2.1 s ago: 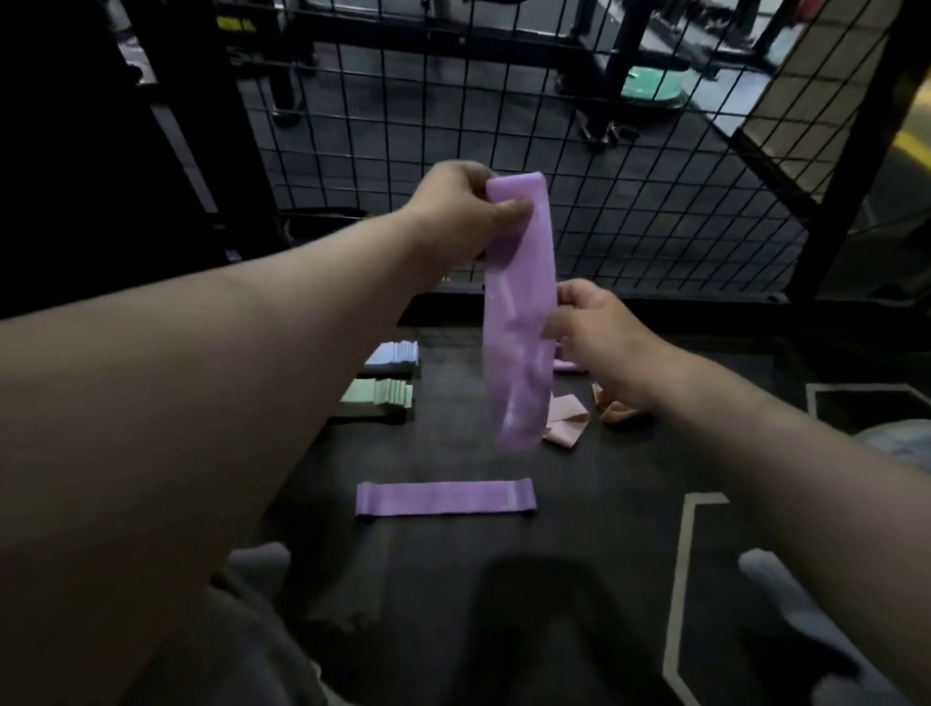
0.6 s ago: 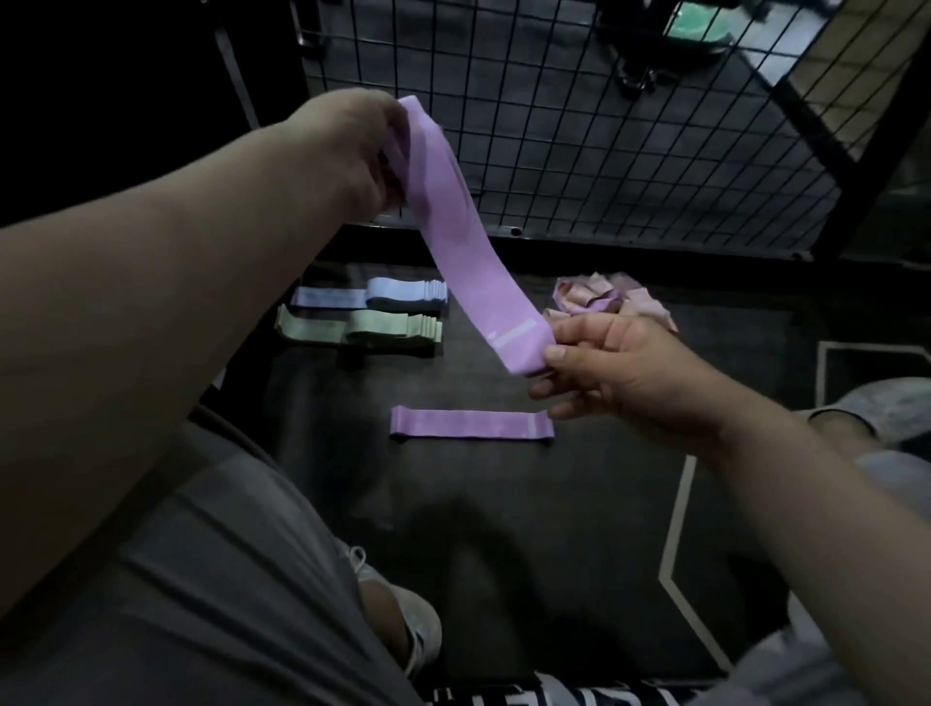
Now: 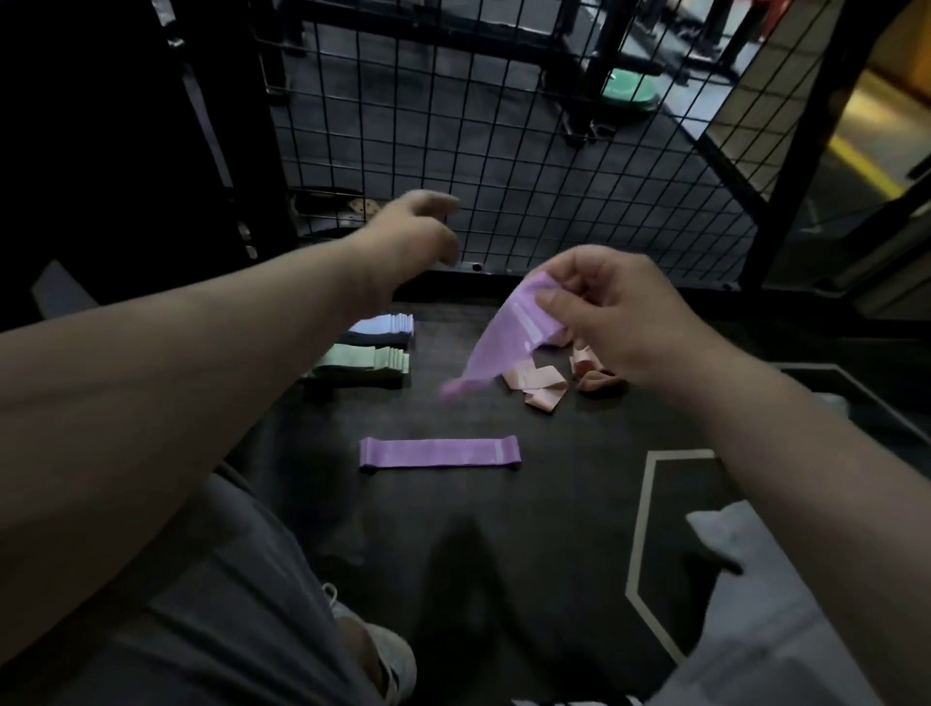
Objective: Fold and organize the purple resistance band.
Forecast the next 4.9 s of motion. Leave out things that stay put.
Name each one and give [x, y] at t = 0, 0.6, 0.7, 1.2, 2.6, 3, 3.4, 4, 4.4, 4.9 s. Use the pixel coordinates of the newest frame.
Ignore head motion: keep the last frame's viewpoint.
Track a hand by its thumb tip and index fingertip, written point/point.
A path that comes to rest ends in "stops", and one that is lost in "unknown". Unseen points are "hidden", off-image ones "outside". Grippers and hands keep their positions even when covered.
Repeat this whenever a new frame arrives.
purple resistance band: [505, 335] [538, 295] [536, 295] [526, 313] [474, 404] [460, 408] [458, 408] [454, 408] [456, 405] [449, 412]
left hand: [447, 258]/[460, 223] [554, 285]/[552, 289] [554, 281]/[551, 290] [546, 306]/[552, 300] [380, 434]/[380, 430] [376, 444]/[373, 442] [374, 440]/[365, 438] [386, 454]/[391, 436] [378, 444]/[353, 434] [363, 455]/[357, 454]
right hand: [542, 298]/[533, 293] [613, 203]/[592, 229] [603, 210]/[584, 241] [595, 234]/[588, 244] [528, 431]/[528, 432] [513, 436]/[515, 438] [514, 444]/[520, 440] [501, 454]/[494, 433] [514, 439]/[529, 439] [512, 452]/[520, 449]

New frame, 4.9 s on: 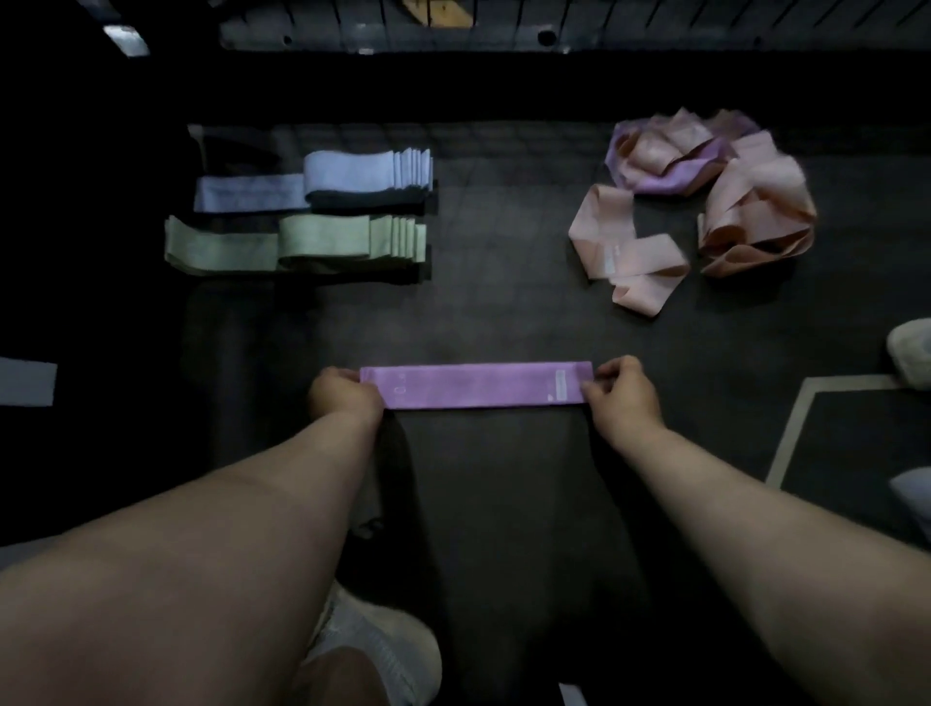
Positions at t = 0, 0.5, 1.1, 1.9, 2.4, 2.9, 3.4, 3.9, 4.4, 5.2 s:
purple resistance band: [477, 384] [488, 378] [496, 376] stops
purple resistance band: [675, 176] [675, 176] [675, 176] [696, 159] [775, 80] [655, 125] [607, 141] [652, 124] [598, 138] [614, 120]
pile of pink resistance bands: [720, 208] [720, 208] [720, 208] [685, 226] [726, 213] [686, 228] [672, 224] [707, 205] [717, 193] [676, 243]
left hand: [367, 383]/[361, 378] [395, 362]/[357, 355] [617, 236]/[621, 227] [624, 206]/[637, 198] [701, 158]/[695, 119] [661, 118]/[672, 111] [594, 120]/[608, 97] [660, 34]/[692, 5] [652, 32]/[680, 16] outside
right hand: [588, 379]/[600, 374] [598, 351]/[613, 345] [656, 168]/[671, 157] [711, 158]/[712, 167] outside [685, 156]/[711, 117] [688, 185]/[682, 190] [777, 166]/[800, 160] [596, 198]/[598, 179] [640, 127]/[668, 43]

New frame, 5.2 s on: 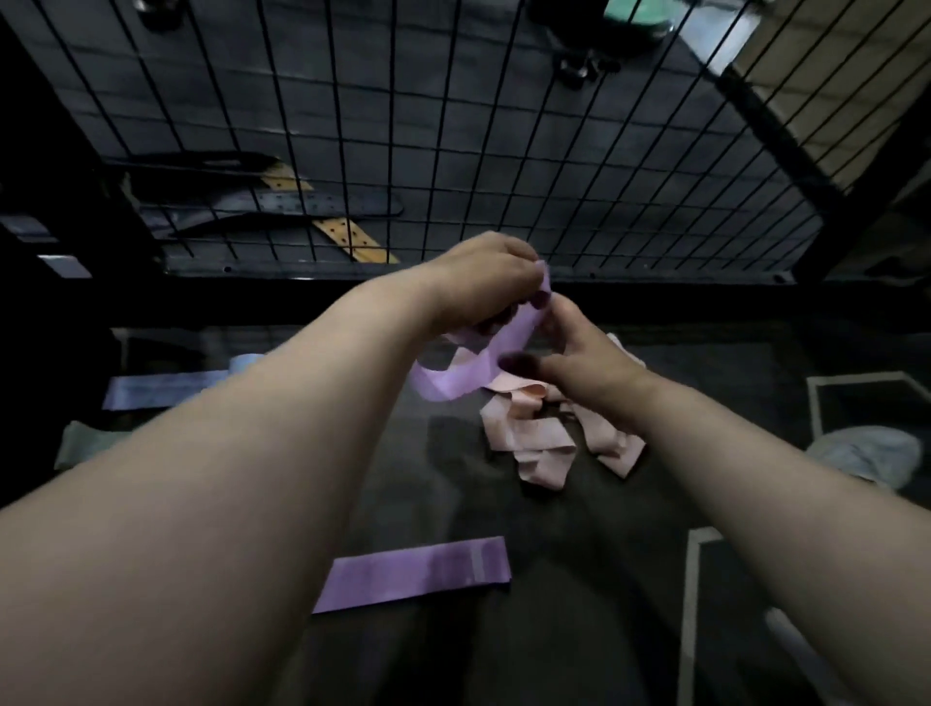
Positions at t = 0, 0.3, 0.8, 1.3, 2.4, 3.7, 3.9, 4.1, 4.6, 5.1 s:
purple resistance band: [487, 361] [501, 384] [480, 375] hidden hidden hidden hidden outside outside outside
left hand: [531, 285]/[538, 299] [528, 284]/[539, 248] [359, 227]/[393, 157] unknown
right hand: [507, 367]/[518, 310] [557, 267]/[548, 254] [559, 319]/[586, 226] unknown

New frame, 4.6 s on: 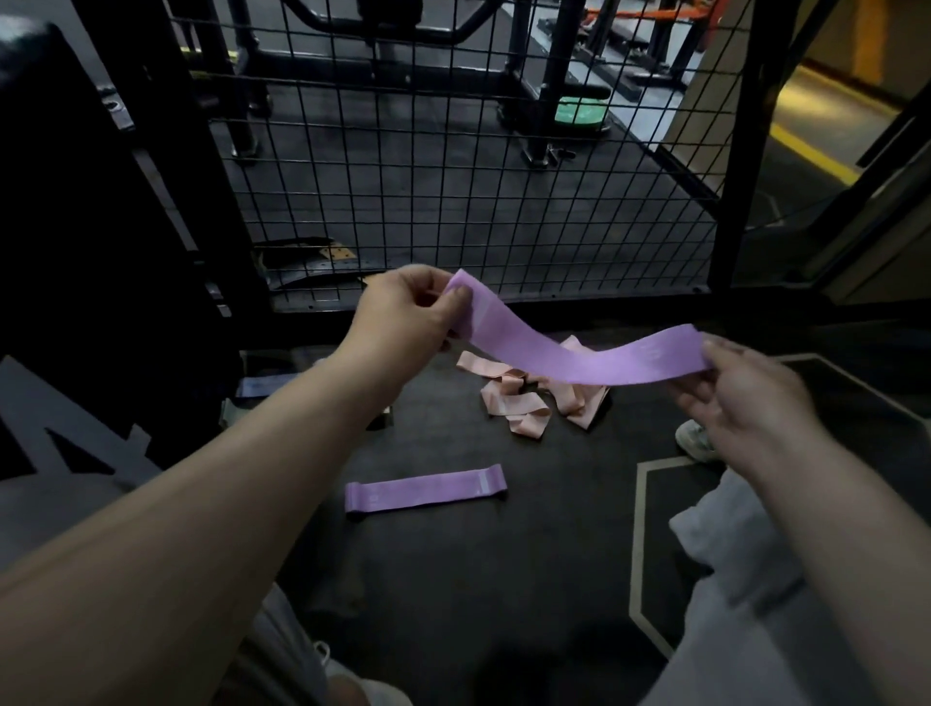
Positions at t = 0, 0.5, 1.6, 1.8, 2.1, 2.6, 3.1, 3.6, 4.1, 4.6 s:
purple resistance band: [570, 362] [486, 423] [500, 372] [470, 430] [446, 440] [434, 482] stops
left hand: [462, 291]/[465, 301] [516, 354]/[522, 349] [477, 442]/[472, 428] [439, 475]/[427, 470] [364, 453]/[357, 453] [360, 478]/[349, 484] [361, 487]/[356, 489] [396, 500]/[401, 467] [398, 498]/[393, 472] [367, 479]/[352, 495]
right hand: [707, 342]/[696, 331] [557, 370]/[562, 338] [557, 285]/[546, 289] [551, 361]/[540, 359] [532, 430]/[525, 427] [500, 464]/[499, 465] [499, 471]/[502, 471] [488, 501]/[477, 454] [483, 489]/[494, 454] [493, 455]/[505, 467]

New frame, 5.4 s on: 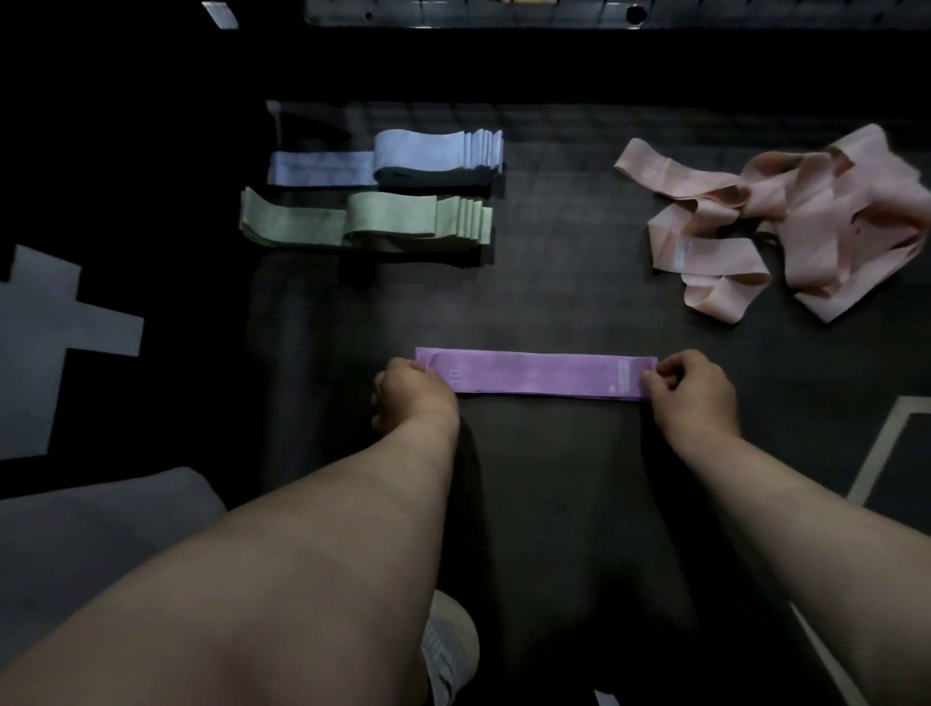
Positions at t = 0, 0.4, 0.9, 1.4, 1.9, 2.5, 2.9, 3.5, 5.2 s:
purple resistance band: [535, 374] [539, 370] [539, 367] [544, 365] [558, 356] [709, 316] [709, 316] [709, 316] [529, 375]
pile of pink resistance bands: [786, 221] [786, 221] [786, 221] [786, 221] [786, 221] [774, 221] [752, 209] [761, 229] [752, 235]
left hand: [421, 365]/[418, 369] [451, 364]/[421, 318] [463, 373]/[471, 342] [431, 372]/[412, 367] [439, 367]/[420, 371] [665, 283]/[642, 230] [760, 197]/[710, 199] [783, 212]/[785, 217] [432, 363]/[412, 365]
right hand: [649, 368]/[657, 369] [624, 394]/[646, 340] [623, 388]/[613, 355] [628, 381]/[651, 371] [629, 374]/[651, 367] [774, 261]/[858, 204] [730, 277]/[713, 270] [833, 237]/[836, 235] [635, 378]/[648, 378]

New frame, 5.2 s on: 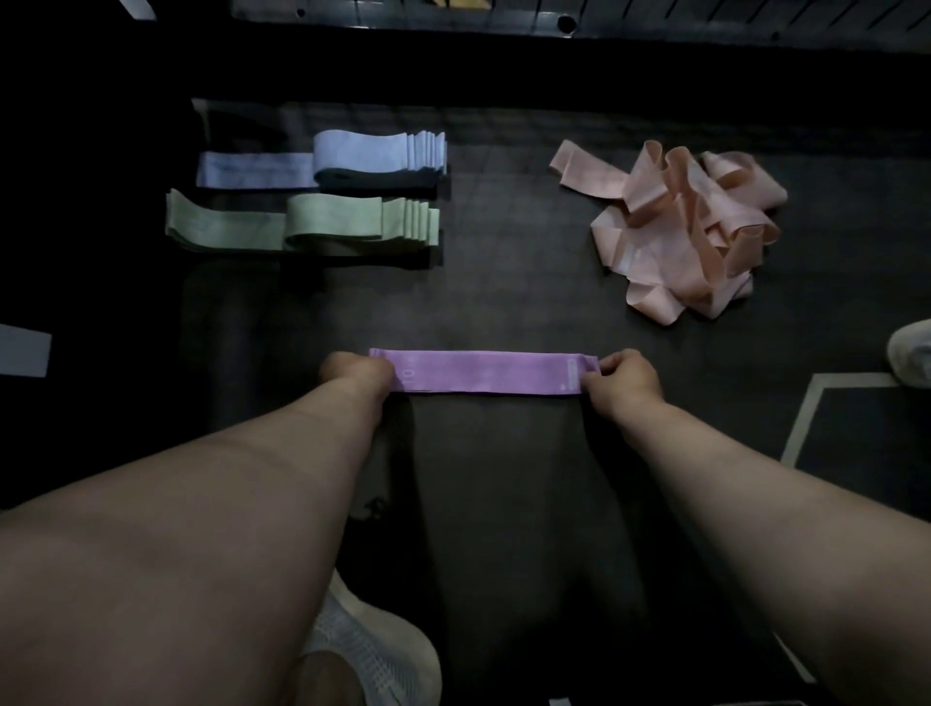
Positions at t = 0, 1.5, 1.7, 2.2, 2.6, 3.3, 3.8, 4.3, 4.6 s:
purple resistance band: [484, 371] hidden hidden hidden hidden [329, 312] [337, 284] [333, 307] [341, 304]
flat stack of purple resistance bands: hidden [559, 276] [575, 205] hidden hidden [383, 311] [387, 309] [376, 330] [380, 327]
left hand: [386, 368]/[366, 371] [742, 59]/[769, 19] unknown
right hand: [586, 371]/[599, 370] [583, 237]/[591, 136] [530, 288]/[527, 241] [536, 487]/[555, 411] unknown

